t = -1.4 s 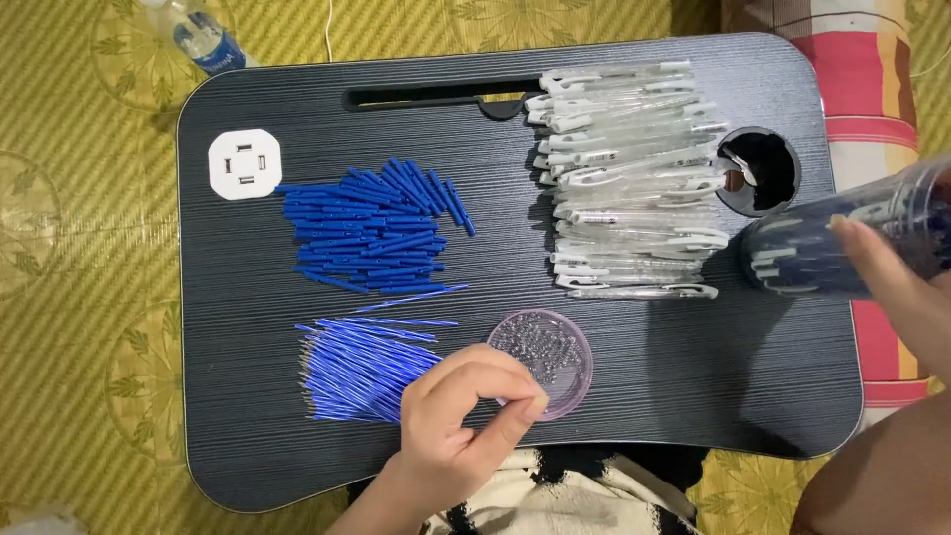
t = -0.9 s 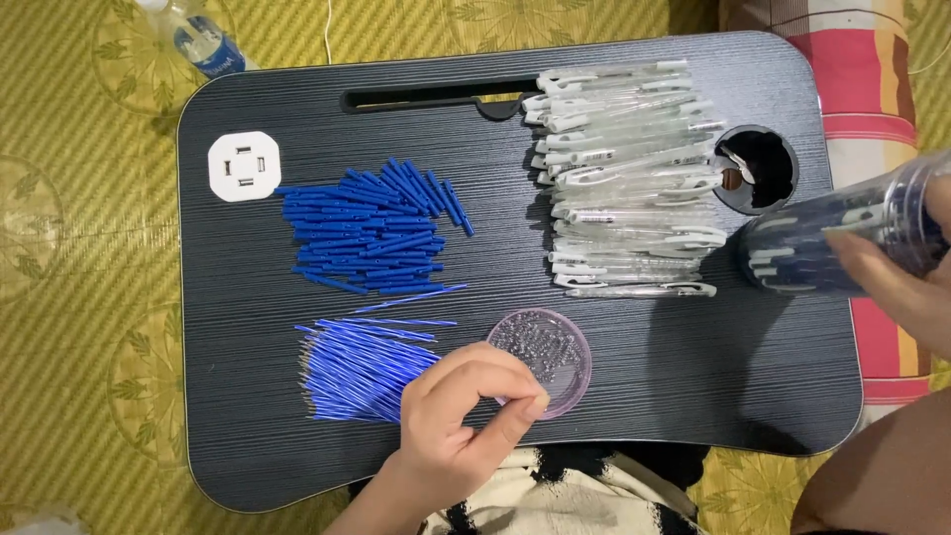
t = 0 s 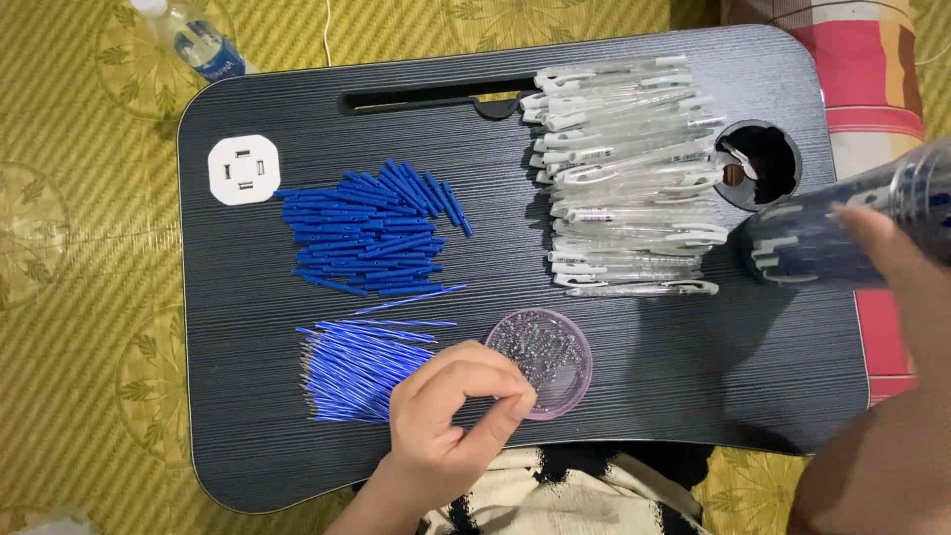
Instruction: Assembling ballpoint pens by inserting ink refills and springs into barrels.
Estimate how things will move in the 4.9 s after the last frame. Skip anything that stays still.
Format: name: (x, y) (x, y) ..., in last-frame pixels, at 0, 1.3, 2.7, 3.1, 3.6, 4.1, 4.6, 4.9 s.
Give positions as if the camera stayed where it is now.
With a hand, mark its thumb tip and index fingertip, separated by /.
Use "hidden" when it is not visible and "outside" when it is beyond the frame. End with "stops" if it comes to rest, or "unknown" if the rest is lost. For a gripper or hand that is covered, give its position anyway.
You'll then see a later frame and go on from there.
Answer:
clear pen barrel with white clip: (642, 290) (745, 339) (642, 334) (606, 342) (598, 346) (605, 344) (644, 327) (642, 330)
thin blue ink refill: (410, 299) (410, 299) (447, 318) (433, 355) (497, 377) (570, 358) hidden hidden
blue plastic pen plunger: (334, 284) (334, 284) (334, 284) (334, 284) (334, 284) (334, 284) (337, 290) (338, 310)
left hand: (531, 399)/(520, 392) (572, 378)/(562, 369) (444, 325)/(427, 317) (435, 357)/(405, 346) (499, 381)/(463, 368) (565, 389)/(526, 324) (335, 302)/(321, 279) (347, 318)/(338, 307)
right hand: (847, 214)/(876, 213) (738, 337)/(744, 329) (660, 325)/(649, 320) (628, 343)/(620, 339) (621, 346)/(614, 339) (630, 341)/(615, 328) (667, 324)/(651, 312) (662, 325)/(650, 315)

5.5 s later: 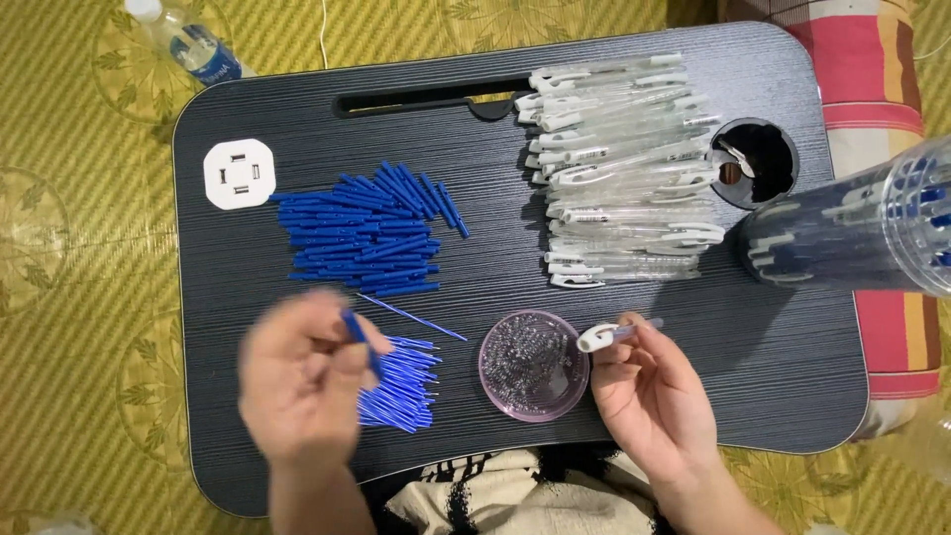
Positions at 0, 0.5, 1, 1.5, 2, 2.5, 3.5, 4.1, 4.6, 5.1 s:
clear pen barrel with white clip: (620, 333) (598, 344) (599, 348) (617, 381) (630, 389) (603, 420) (612, 431) (612, 436) (624, 433) (620, 429)
blue plastic pen plunger: (361, 342) (499, 353) (514, 360) (494, 347) (506, 360) (490, 363) (496, 377) (491, 380) hidden hidden
left hand: (364, 345)/(356, 321) (500, 364)/(441, 340) (523, 374)/(487, 346) (481, 350)/(463, 357) (488, 362)/(469, 353) (474, 359)/(458, 353) (479, 368)/(491, 360) (492, 375)/(493, 362) (519, 376)/(524, 371) (515, 385)/(515, 378)
right hand: (647, 329)/(629, 315) (623, 344)/(616, 337) (627, 346)/(625, 343) (629, 398)/(636, 380) (653, 393)/(655, 398) (615, 444)/(619, 442) (624, 450)/(634, 430) (610, 457)/(612, 456) (625, 457)/(639, 440) (605, 450)/(627, 438)

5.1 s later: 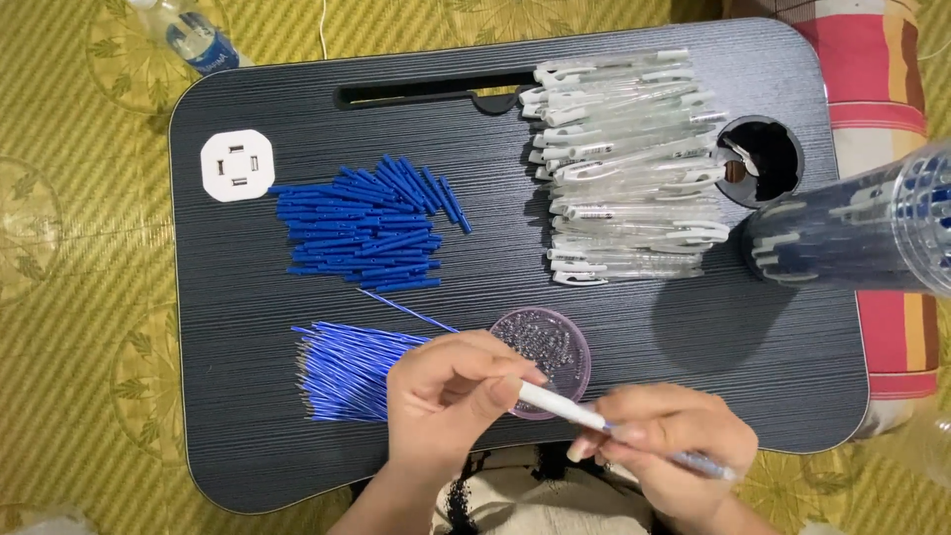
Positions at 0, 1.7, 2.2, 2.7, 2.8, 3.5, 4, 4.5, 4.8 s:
clear pen barrel with white clip: hidden hidden hidden hidden hidden (620, 324) (773, 334) (751, 323) (685, 349)
left hand: (519, 387)/(519, 380) (538, 384)/(546, 348) (509, 371)/(516, 335) (505, 364)/(512, 331) (507, 365)/(514, 331) (474, 353)/(476, 310) (548, 361)/(545, 344) (552, 358)/(548, 354) (544, 363)/(542, 337)
right hand: (608, 453)/(630, 441) outside/(946, 235) (731, 320)/(731, 298) (616, 283)/(630, 202) (611, 286)/(628, 201) (649, 343)/(653, 327) (713, 344)/(727, 320) (701, 333)/(709, 314) (657, 345)/(657, 343)

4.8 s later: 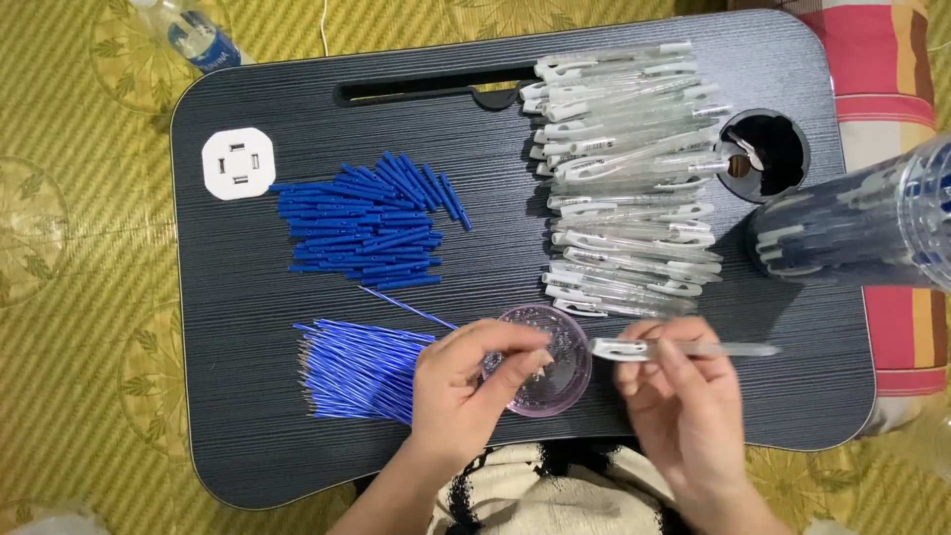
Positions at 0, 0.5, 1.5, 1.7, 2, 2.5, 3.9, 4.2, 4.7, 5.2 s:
clear pen barrel with white clip: (685, 349) (614, 355) (638, 343) (634, 343) (638, 348) (636, 349) (647, 342) (652, 355) (633, 352) (649, 365)
thin blue ink refill: (412, 308) (412, 308) (470, 318) (471, 334) (474, 370) (519, 360) hidden hidden hidden hidden
blue plastic pen plunger: hidden hidden hidden hidden (408, 284) (408, 284) (451, 293) (530, 354) (514, 364) (554, 382)
small metal spring: (547, 357) (570, 364) hidden hidden hidden hidden hidden hidden hidden hidden
left hand: (541, 362)/(539, 337) (565, 387)/(558, 362) (463, 324)/(454, 314) (431, 326)/(435, 312) (416, 370)/(382, 345) (456, 359)/(427, 342) (454, 303)/(449, 284) (518, 361)/(521, 348) (493, 377)/(462, 359) (549, 400)/(531, 395)
right hand: (657, 344)/(657, 342) (620, 355)/(605, 351) (661, 331)/(643, 326) (656, 335)/(642, 327) (647, 345)/(632, 341) (645, 348)/(630, 342) (657, 340)/(644, 330) (636, 354)/(633, 351) (634, 351)/(622, 349) (649, 361)/(636, 361)

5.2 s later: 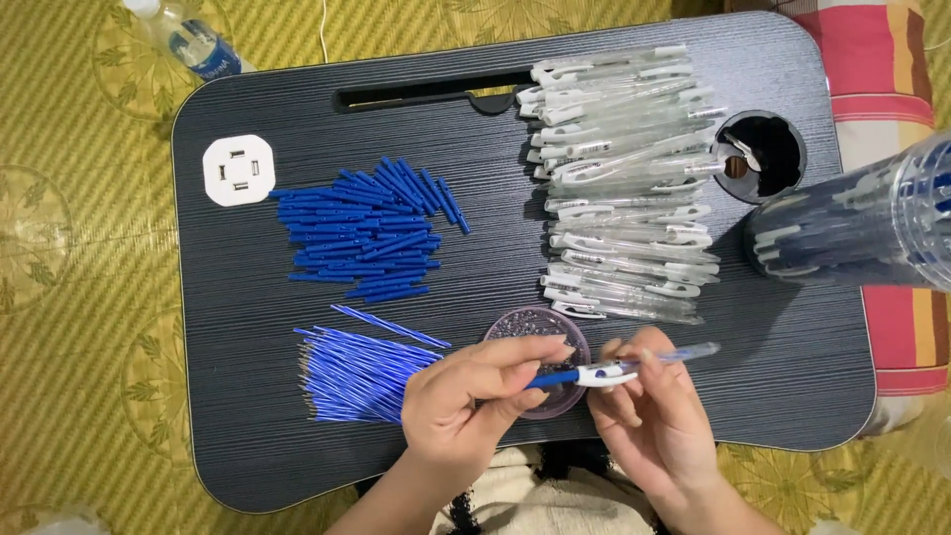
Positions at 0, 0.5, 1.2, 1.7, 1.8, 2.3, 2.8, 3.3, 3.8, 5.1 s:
clear pen barrel with white clip: (646, 363) (647, 427) (671, 374) hidden hidden hidden hidden hidden hidden hidden
clear pen barrel with white clip: hidden hidden hidden hidden hidden (624, 310) (631, 321) (741, 334) (749, 337) (672, 362)
left hand: (545, 398)/(527, 393) (535, 381)/(518, 393) (562, 423)/(549, 406) (557, 404)/(561, 385) (557, 402)/(561, 382) (536, 387)/(540, 369) (537, 366)/(539, 350) (544, 381)/(541, 372) (562, 389)/(555, 379) (563, 395)/(549, 375)
right hand: (648, 359)/(634, 360) (595, 430)/(615, 413) (768, 361)/(810, 317) unknown

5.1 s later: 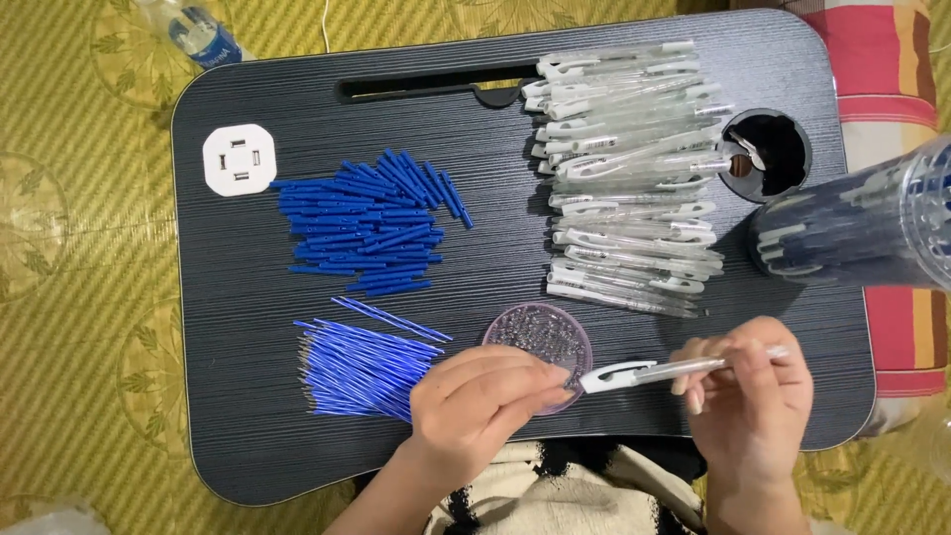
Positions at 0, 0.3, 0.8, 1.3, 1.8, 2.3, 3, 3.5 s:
clear pen barrel with white clip: (684, 367) (638, 367) (712, 344) (687, 343) (607, 345) (601, 345) (633, 337) (607, 353)
thin blue ink refill: (398, 318) (398, 318) (425, 331) (431, 337) (432, 350) (488, 372) hidden hidden
blue plastic pen plunger: hidden hidden hidden hidden (411, 294) (411, 294) (442, 297) (524, 363)
left hand: (566, 397)/(553, 376) (580, 411)/(558, 370) (447, 353)/(433, 330) (451, 352)/(439, 343) (366, 363)/(340, 348) (466, 387)/(444, 362) (452, 306)/(441, 290) (517, 381)/(512, 367)
right hand: (742, 346)/(730, 356) (704, 341)/(694, 354) (723, 306)/(710, 322) (714, 308)/(698, 327) (666, 331)/(648, 332) (652, 329)/(632, 331) (666, 317)/(651, 329) (671, 335)/(656, 345)

